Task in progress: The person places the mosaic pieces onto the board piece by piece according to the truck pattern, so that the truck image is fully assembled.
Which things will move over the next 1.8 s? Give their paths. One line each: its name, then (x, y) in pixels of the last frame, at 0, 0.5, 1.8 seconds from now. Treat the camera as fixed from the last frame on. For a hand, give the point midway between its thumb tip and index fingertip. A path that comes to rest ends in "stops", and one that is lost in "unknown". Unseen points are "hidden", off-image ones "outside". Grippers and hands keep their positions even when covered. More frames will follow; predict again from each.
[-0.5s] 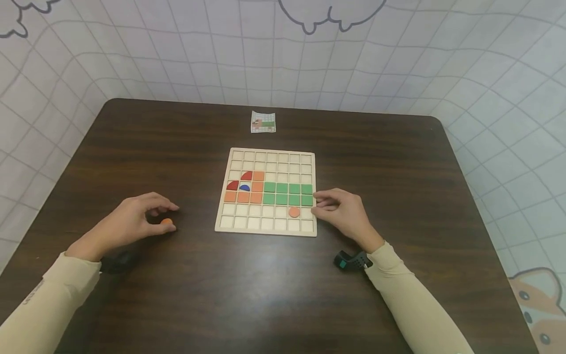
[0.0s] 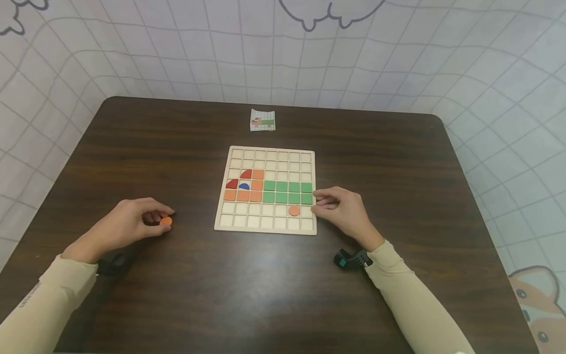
orange round mosaic piece: (166, 222) (184, 210) (240, 207)
left hand: (176, 221) (193, 209) (245, 208)

